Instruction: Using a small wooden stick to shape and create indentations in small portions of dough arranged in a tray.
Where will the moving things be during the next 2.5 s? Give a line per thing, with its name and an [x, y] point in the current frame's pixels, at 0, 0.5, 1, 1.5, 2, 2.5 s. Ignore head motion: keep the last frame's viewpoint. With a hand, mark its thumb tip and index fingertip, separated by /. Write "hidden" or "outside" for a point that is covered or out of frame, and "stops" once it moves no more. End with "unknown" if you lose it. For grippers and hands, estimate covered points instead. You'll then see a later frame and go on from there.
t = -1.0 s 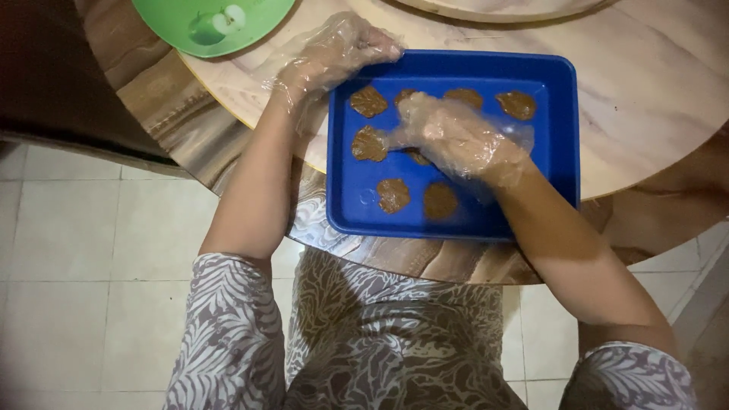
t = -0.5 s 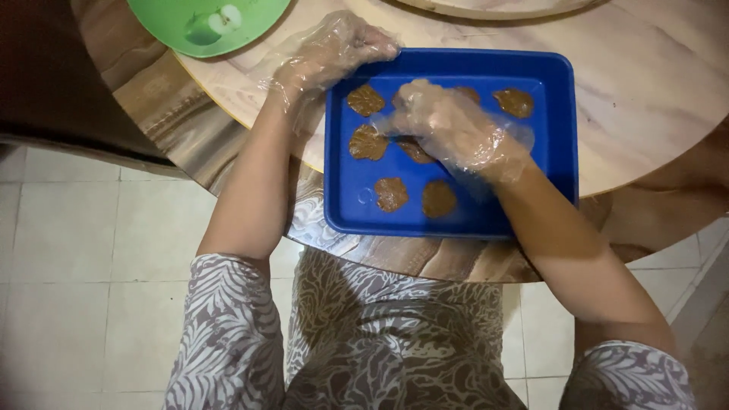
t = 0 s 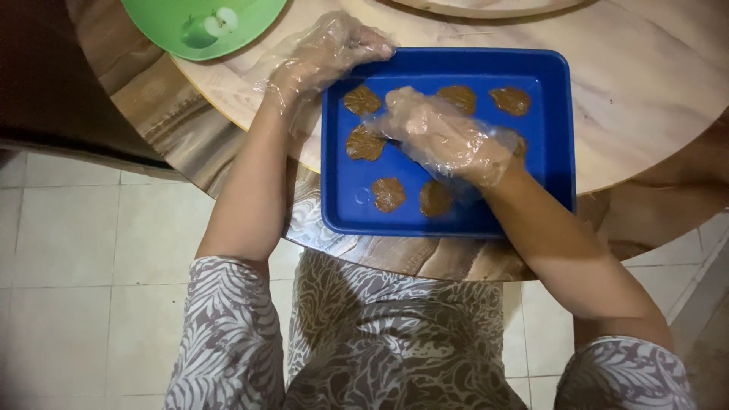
small wooden stick: [393, 99] [386, 95] [382, 100] [378, 109] hidden hidden
left hand: [397, 52]/[363, 68] [397, 52]/[371, 71] [396, 54]/[367, 69] [392, 54]/[379, 67] [393, 51]/[388, 66] [393, 52]/[373, 69]
right hand: [394, 124]/[380, 129] [359, 118]/[394, 130] [352, 117]/[390, 131] [361, 137]/[365, 139] [378, 131]/[393, 131] [369, 130]/[405, 139]

